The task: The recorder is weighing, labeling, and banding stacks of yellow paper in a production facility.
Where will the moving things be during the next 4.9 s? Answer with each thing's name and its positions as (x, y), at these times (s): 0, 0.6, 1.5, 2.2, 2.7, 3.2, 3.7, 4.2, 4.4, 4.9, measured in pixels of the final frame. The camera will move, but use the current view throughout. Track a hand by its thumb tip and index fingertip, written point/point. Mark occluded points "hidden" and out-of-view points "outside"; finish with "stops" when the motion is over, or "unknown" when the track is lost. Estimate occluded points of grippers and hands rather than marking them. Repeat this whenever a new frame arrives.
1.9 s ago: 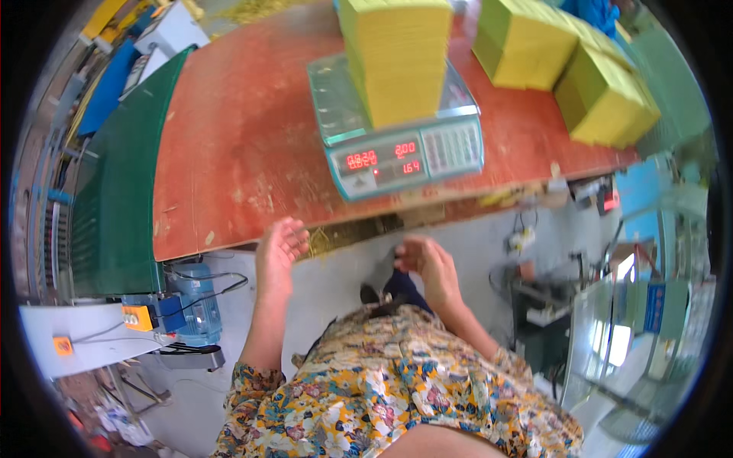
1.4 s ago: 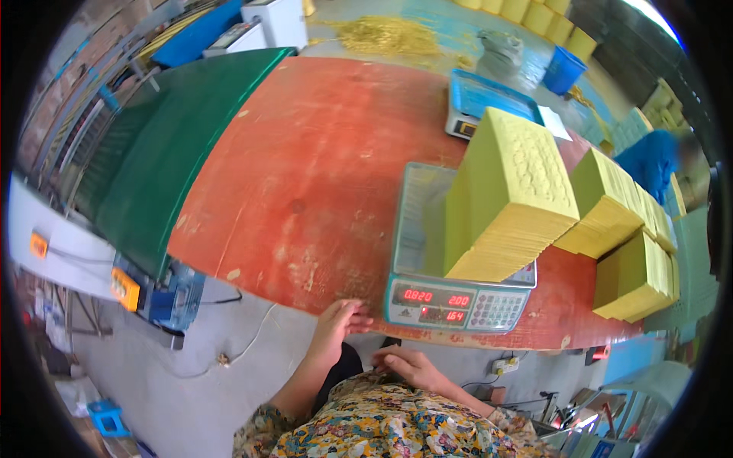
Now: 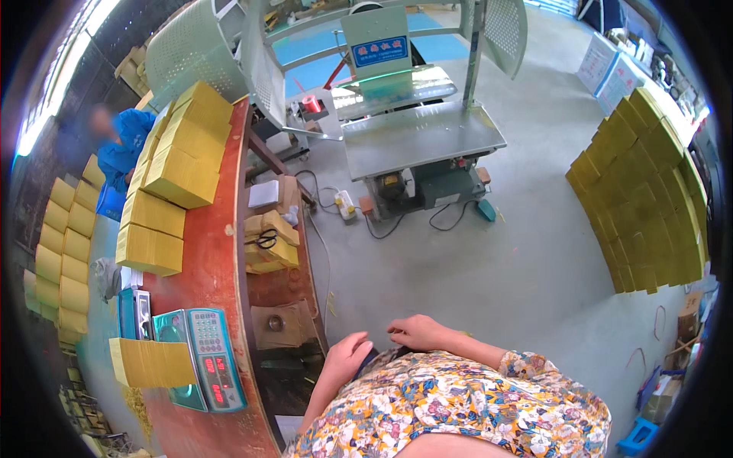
left hand: (367, 344)/(364, 335) (444, 200)/(437, 183) (477, 166)/(473, 140) (476, 172)/(476, 141) (435, 189)/(418, 170) (352, 310)/(340, 314) (294, 230)/(287, 232) (279, 214)/(276, 222) (292, 199)/(291, 206) (315, 166)/(319, 170)
right hand: (391, 339)/(389, 333) (462, 233)/(459, 233) (470, 173)/(468, 168) (485, 198)/(483, 196) (473, 219)/(468, 219) (354, 252)/(352, 257) (287, 197)/(287, 191) (273, 193)/(271, 185) (272, 190)/(270, 184) (261, 182)/(260, 186)

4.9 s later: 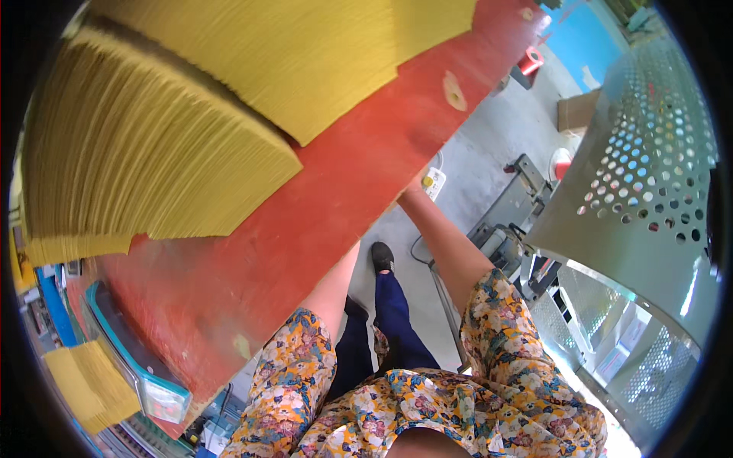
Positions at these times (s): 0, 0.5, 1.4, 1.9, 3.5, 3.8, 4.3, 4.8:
bundle of white paper sheets: hidden (406, 249) (119, 351) (114, 357) (109, 370) stops
left hand: (477, 241)/(472, 232) (384, 267)/(386, 273) (238, 405)/(232, 397) (149, 360)/(128, 349) (118, 369)/(127, 366) (118, 366)/(125, 366) (121, 366)/(119, 363) (119, 371)/(124, 371)
right hand: (399, 139)/(392, 128) (430, 253)/(424, 234) (127, 335)/(118, 309) (216, 361)/(215, 348) (131, 375)/(126, 363) (131, 372)/(126, 359) (128, 371)/(126, 357) (134, 375)/(127, 361)

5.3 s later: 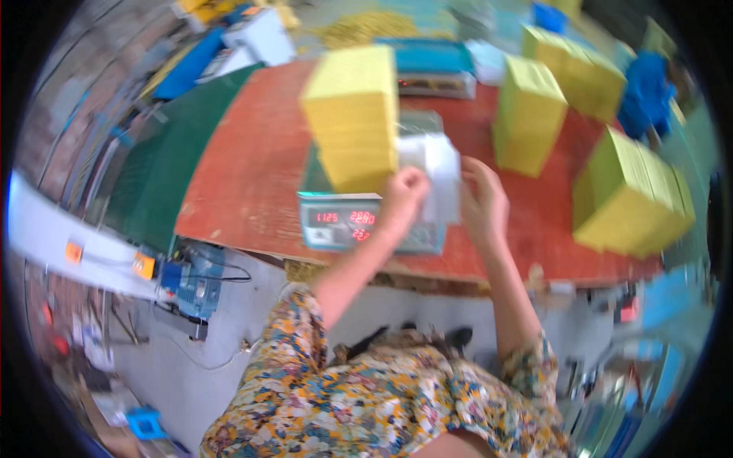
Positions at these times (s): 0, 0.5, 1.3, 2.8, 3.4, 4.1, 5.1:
stack of yellow paper: (528, 116) (528, 116) (528, 116) (528, 116) (531, 121) (519, 237) (539, 424)
bundle of white paper sheets: (426, 169) (430, 164) (442, 182) stops
white paper sheet: hidden hidden (478, 287) (508, 84) (520, 94) (541, 231) (541, 388)
white paper sheet: hidden (452, 172) (543, 232) (525, 238) (539, 150) (526, 268) outside
left hand: (427, 181)/(429, 184) (430, 185)/(432, 176) (457, 294)/(456, 290) (493, 73)/(488, 66) (528, 82)/(524, 76) (551, 207)/(557, 188) (544, 401)/(560, 387)
right hand: (465, 182)/(469, 162) (453, 174)/(459, 176) (559, 239)/(549, 241) (543, 237)/(540, 238) (545, 143)/(539, 135) (540, 262)/(536, 250) outside

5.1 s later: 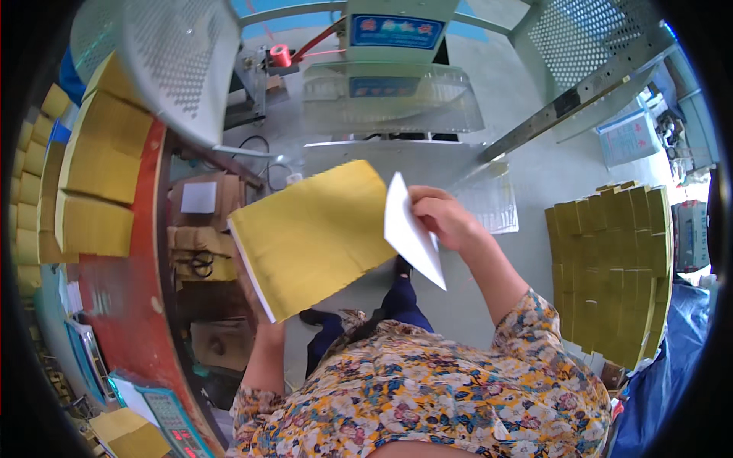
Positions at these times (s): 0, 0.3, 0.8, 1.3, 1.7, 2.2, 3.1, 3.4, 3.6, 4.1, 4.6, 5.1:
stack of yellow paper: (315, 238) (401, 208) (381, 214) (402, 210) (409, 207) (404, 205) (424, 187) (427, 165) (438, 159) (438, 155) (442, 156) (470, 149)
white paper sheet: (251, 270) (337, 228) (305, 236) (336, 230) (339, 232) hidden hidden hidden hidden hidden hidden hidden
white paper sheet: (411, 230) (488, 204) (447, 198) (450, 190) (453, 183) (456, 173) hidden hidden hidden hidden hidden hidden
left hand: (271, 254)/(259, 228) (339, 219)/(330, 200) (308, 228)/(309, 214) (326, 212)/(340, 206) (334, 212)/(341, 205) (331, 206)/(346, 205) (397, 188)/(387, 182) (411, 197)/(402, 183) (430, 187)/(422, 175) (429, 184)/(420, 174) (431, 188)/(422, 149) (441, 183)/(416, 136)
right hand: (416, 210)/(406, 213) (480, 189)/(473, 192) (452, 198)/(444, 197) (463, 194)/(456, 185) (480, 180)/(464, 181) (465, 183)/(452, 180) (480, 177)/(472, 170) (491, 176)/(487, 161) (499, 169)/(497, 158) (522, 145)/(529, 111) (482, 127)/(483, 97) (450, 143)/(444, 107)

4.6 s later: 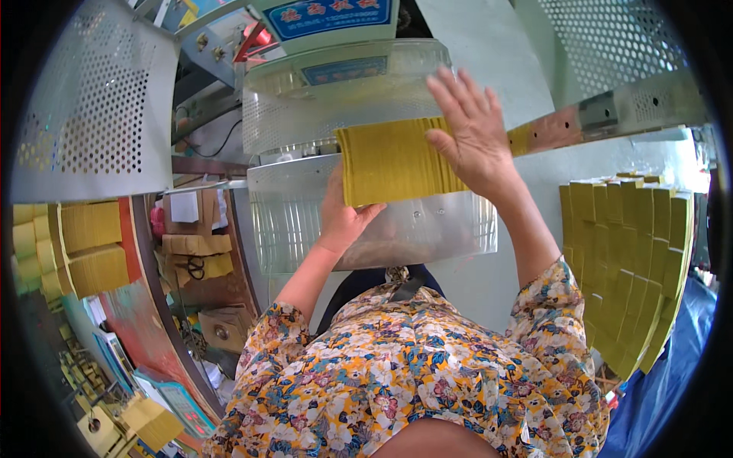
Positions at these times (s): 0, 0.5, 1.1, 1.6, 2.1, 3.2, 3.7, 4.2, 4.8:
stack of yellow paper: (399, 161) (426, 157) (412, 157) (411, 155) (391, 152) (405, 148) (401, 147) (389, 190) (388, 191)
left hand: (378, 206)/(360, 166) (385, 204)/(351, 154) (379, 203)/(370, 187) (373, 198)/(362, 180) (357, 197)/(344, 176) (361, 193)/(348, 170) (360, 185)/(350, 160) (328, 180)/(325, 176) (325, 180)/(324, 177)
right hand: (426, 143)/(430, 97) (378, 170)/(371, 122) (416, 139)/(431, 100) (488, 202)/(491, 182) (445, 188)/(454, 160) (472, 178)/(484, 154) (465, 183)/(465, 167) (447, 190)/(443, 196) (455, 191)/(446, 184)

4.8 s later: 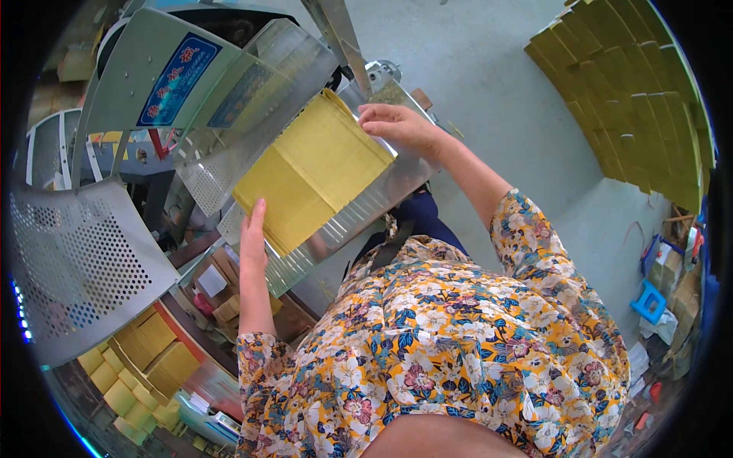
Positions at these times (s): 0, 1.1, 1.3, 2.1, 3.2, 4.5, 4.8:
stack of yellow paper: (313, 172) (316, 171) (315, 173) (318, 170) (319, 165) (319, 142) (322, 142)
left hand: (259, 200)/(267, 195) (249, 205)/(269, 194) (252, 212)/(269, 200) (257, 206)/(278, 186) (258, 197)/(275, 183) (259, 172)/(273, 158) (261, 172)/(273, 158)
right hand: (365, 130)/(358, 128) (361, 121)/(349, 110) (361, 119)/(347, 111) (364, 113)/(352, 105) (366, 110)/(355, 106) (360, 176)/(370, 177) (361, 173)/(371, 177)

